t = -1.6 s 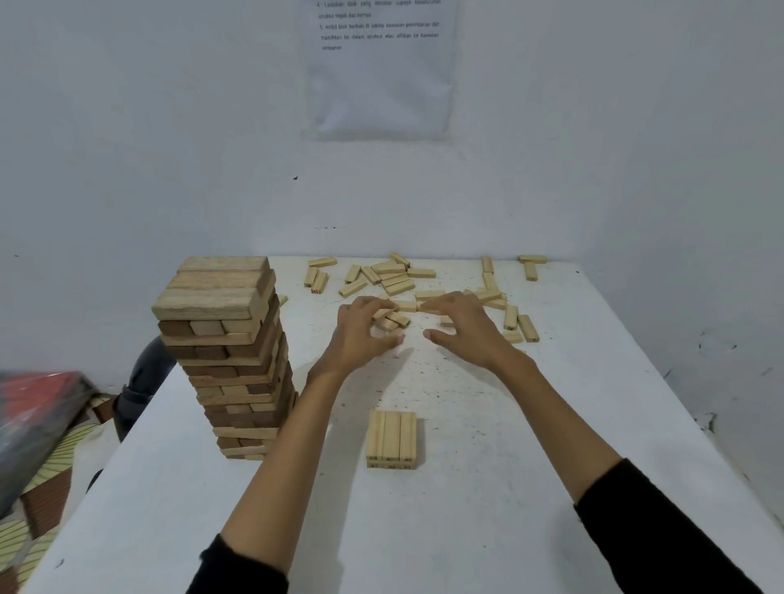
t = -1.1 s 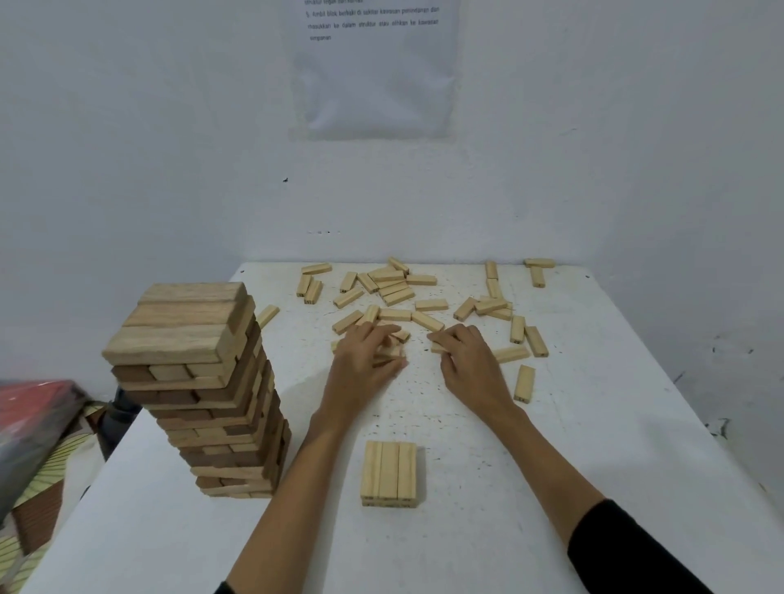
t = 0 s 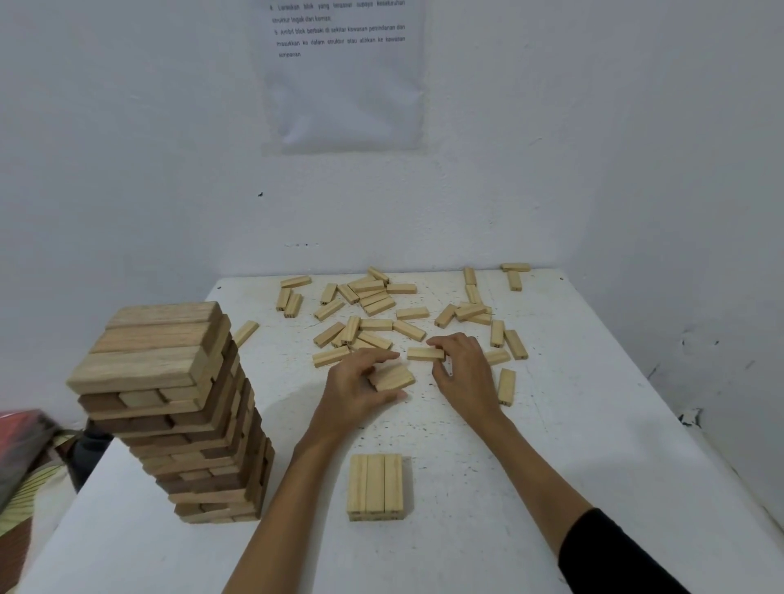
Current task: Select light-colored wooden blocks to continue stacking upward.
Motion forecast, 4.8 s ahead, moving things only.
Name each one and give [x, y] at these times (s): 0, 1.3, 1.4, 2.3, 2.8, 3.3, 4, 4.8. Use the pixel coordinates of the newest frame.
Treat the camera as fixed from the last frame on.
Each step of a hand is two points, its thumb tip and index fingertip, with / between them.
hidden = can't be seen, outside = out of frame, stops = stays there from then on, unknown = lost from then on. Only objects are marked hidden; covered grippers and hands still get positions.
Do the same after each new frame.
light wooden block: [425, 354] [396, 365] [396, 364] [396, 367] [397, 365] [398, 374] [403, 369] [377, 453]
light wooden block: [388, 374] [397, 376] [397, 376] [397, 377] [398, 375] [399, 384] [404, 381] [377, 472]
light wooden block: [396, 382] [399, 387] [399, 387] [397, 388] [399, 387] [400, 396] [404, 394] [377, 491]
left hand: [411, 395]/[399, 356] [407, 400]/[384, 348] [408, 401]/[384, 346] [404, 411]/[380, 348] [401, 397]/[382, 339] [399, 404]/[385, 342] [397, 407]/[384, 330] [368, 510]/[358, 417]
right hand: [438, 359]/[430, 340] [415, 359]/[403, 352] [416, 356]/[406, 349] [419, 394]/[415, 349] [397, 398]/[403, 345] [398, 408]/[398, 360] [404, 407]/[406, 339] [371, 515]/[380, 420]

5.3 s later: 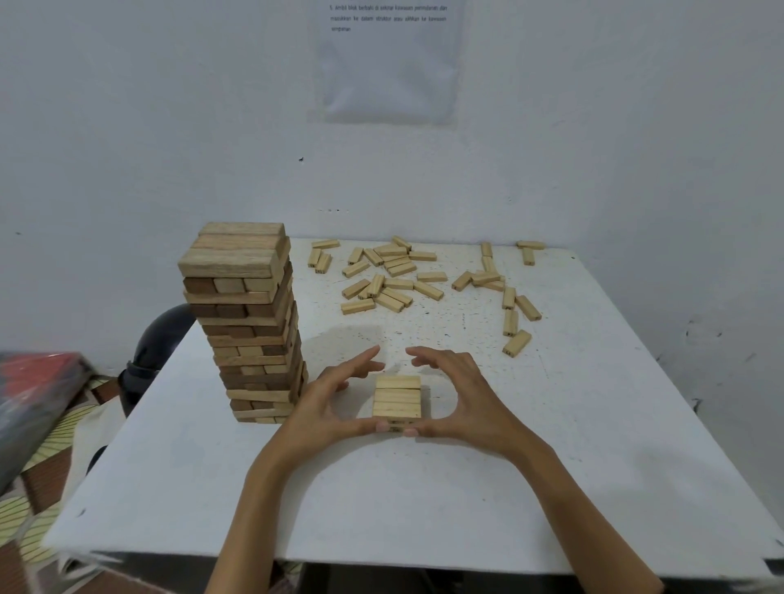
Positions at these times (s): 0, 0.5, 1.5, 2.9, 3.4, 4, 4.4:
light wooden block: [358, 306] [358, 306] [358, 306] [371, 315] [371, 322] [406, 341] [408, 338]
light wooden block: [517, 343] [517, 343] [517, 343] [517, 343] [449, 337] [417, 338] [419, 338]
light wooden block: [511, 321] [511, 321] [511, 321] [469, 316] [459, 331] [430, 335] [430, 337]
left hand: [391, 426]/[381, 345] [387, 427]/[387, 372] [394, 329]/[399, 312] [358, 319]/[369, 304] [371, 323]/[374, 307] [406, 349]/[404, 317] [412, 349]/[409, 320]
right hand: [398, 433]/[404, 352] [409, 426]/[409, 371] [459, 358]/[461, 334] [459, 318]/[456, 303] [447, 344]/[449, 314] [424, 359]/[424, 312] [427, 358]/[422, 319]

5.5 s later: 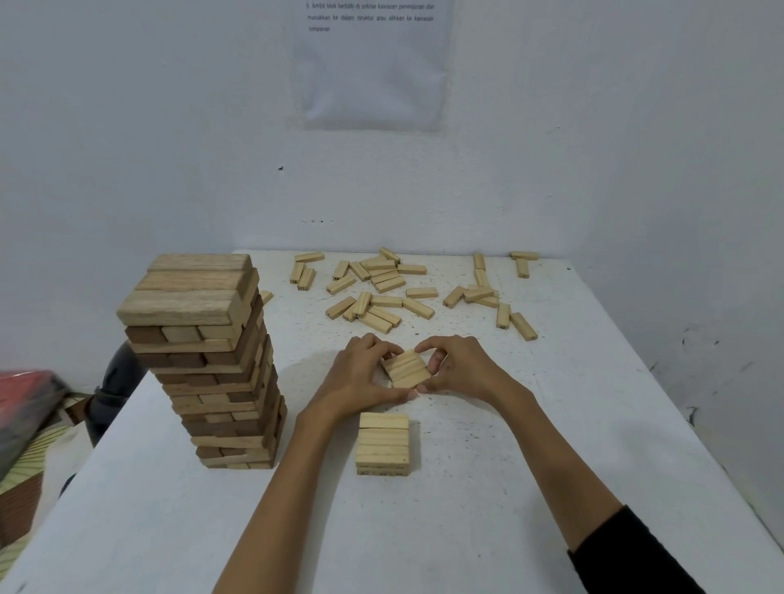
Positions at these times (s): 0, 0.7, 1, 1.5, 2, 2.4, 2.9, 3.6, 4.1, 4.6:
light wooden block: [399, 363] [400, 375] [403, 377] [400, 376] [397, 377] [394, 366] [373, 414] [369, 423] stops
light wooden block: [405, 370] [410, 382] [414, 380] [412, 378] [410, 378] [411, 368] [391, 415] [386, 424] stops
light wooden block: [413, 378] [421, 391] [427, 384] [426, 378] [424, 378] [427, 369] [408, 417] [403, 424] stops
left hand: [419, 396]/[404, 348] [405, 402]/[397, 333] [399, 407]/[399, 345] [408, 399]/[410, 338] [408, 402]/[412, 341] [408, 396]/[415, 317] [387, 454]/[398, 364] [380, 460]/[392, 377] [386, 464]/[390, 376] [387, 471]/[390, 377]
right hand: [416, 391]/[412, 351] [421, 396]/[422, 336] [433, 389]/[427, 349] [418, 402]/[414, 346] [412, 400]/[406, 354] [411, 394]/[406, 338] [392, 450]/[383, 383] [388, 455]/[378, 390] [387, 465]/[374, 387] [399, 464]/[385, 386]

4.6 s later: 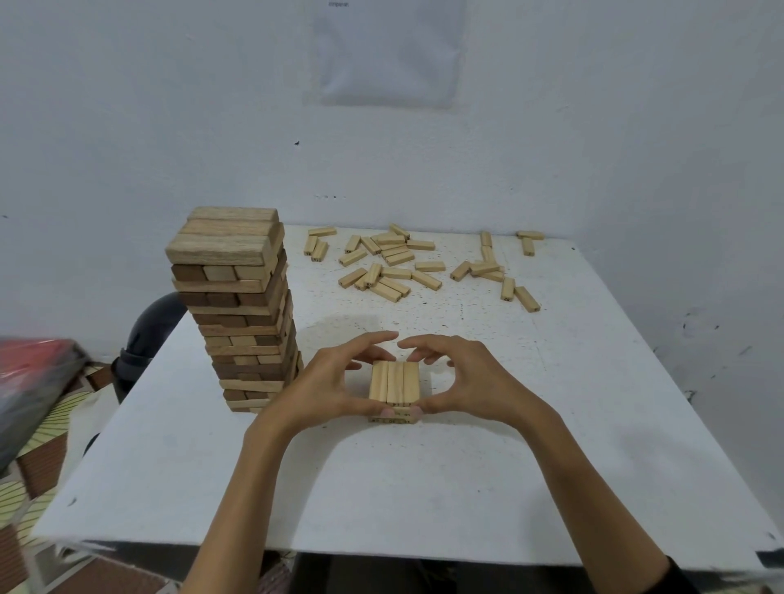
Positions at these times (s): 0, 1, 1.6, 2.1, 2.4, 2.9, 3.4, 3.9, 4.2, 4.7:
light wooden block: [379, 381] [379, 382] [374, 400] stops
light wooden block: [396, 382] [395, 383] [391, 401] stops
light wooden block: [412, 382] [412, 383] [408, 402] stops
light wooden block: [396, 272] [396, 272] [396, 272] [396, 272] [406, 279] [412, 282] [456, 329] stops
light wooden block: [372, 274] [372, 274] [372, 274] [372, 274] [367, 273] [366, 273] [366, 275] [358, 276] [363, 275] [359, 283]
left hand: [396, 415]/[400, 334] [399, 415]/[401, 329] [393, 275]/[398, 261] [384, 269]/[375, 254] [373, 272]/[371, 256] [371, 273]/[367, 257] [370, 277]/[367, 260] [361, 274]/[362, 261] [360, 276]/[355, 258] [365, 284]/[361, 277]
right hand: [407, 410]/[395, 342] [396, 412]/[390, 344] [409, 298]/[409, 277] [401, 271]/[397, 262] [401, 276]/[401, 273] [409, 277]/[403, 269] [450, 329]/[446, 310] stops

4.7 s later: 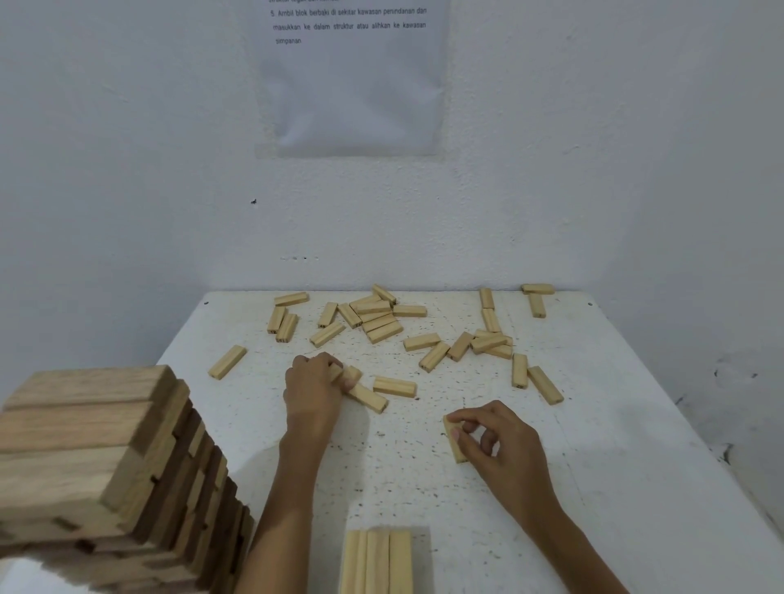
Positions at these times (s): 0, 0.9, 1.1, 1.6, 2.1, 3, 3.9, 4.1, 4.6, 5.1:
light wooden block: [456, 438] [453, 439] [455, 441] [447, 447] [433, 442] [435, 443] [433, 448] [433, 447] [434, 448] [406, 432]
light wooden block: [334, 371] [391, 462] [398, 449] [411, 430] [416, 434] [419, 445] [417, 446] [417, 441] [418, 444] [410, 447]
light wooden block: hidden [406, 464] [408, 462] [397, 450] [395, 430] [402, 445] [400, 443] [402, 438] [402, 442] [424, 461]
left hand: [342, 374]/[337, 361] [424, 436]/[416, 411] [410, 468]/[418, 413] [418, 459]/[407, 393] [390, 440]/[403, 403] [417, 476]/[416, 406] [434, 476]/[417, 387] [451, 454]/[405, 384] [440, 476]/[413, 388] [414, 479]/[413, 387]
right hand: [453, 431]/[447, 417] [450, 434]/[445, 416] [442, 468]/[440, 419] [429, 472]/[430, 428] [423, 468]/[406, 411] [425, 472]/[426, 406] [421, 496]/[421, 404] [443, 466]/[442, 390] [434, 472]/[430, 406] [422, 486]/[424, 411]

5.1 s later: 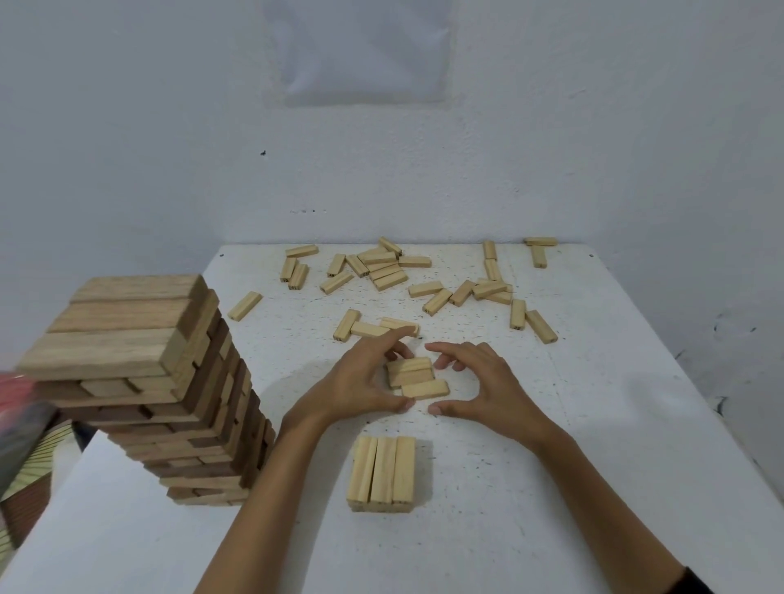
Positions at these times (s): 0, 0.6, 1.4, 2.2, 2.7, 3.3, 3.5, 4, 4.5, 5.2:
light wooden block: [409, 365] [409, 364] [416, 371] [395, 427] [386, 440] stops
light wooden block: [413, 377] [413, 378] [414, 383] [392, 444] [384, 458] stops
light wooden block: [425, 389] [417, 391] [414, 396] [390, 460] [383, 472] stops
left hand: [416, 403]/[416, 325] [388, 347]/[389, 330] [411, 409]/[420, 335] [388, 487]/[404, 376] [372, 493]/[389, 396] [302, 393]/[361, 366] [307, 394]/[368, 373] [318, 400]/[378, 382] [333, 401]/[384, 387] [349, 336]/[374, 326]
right hand: [423, 409]/[425, 345] [433, 401]/[430, 357] [418, 411]/[414, 345] [399, 484]/[394, 386] [393, 497]/[385, 409] [428, 378]/[404, 358] [420, 384]/[389, 369] [413, 388]/[386, 374] [402, 389]/[382, 377] [426, 344]/[415, 333]

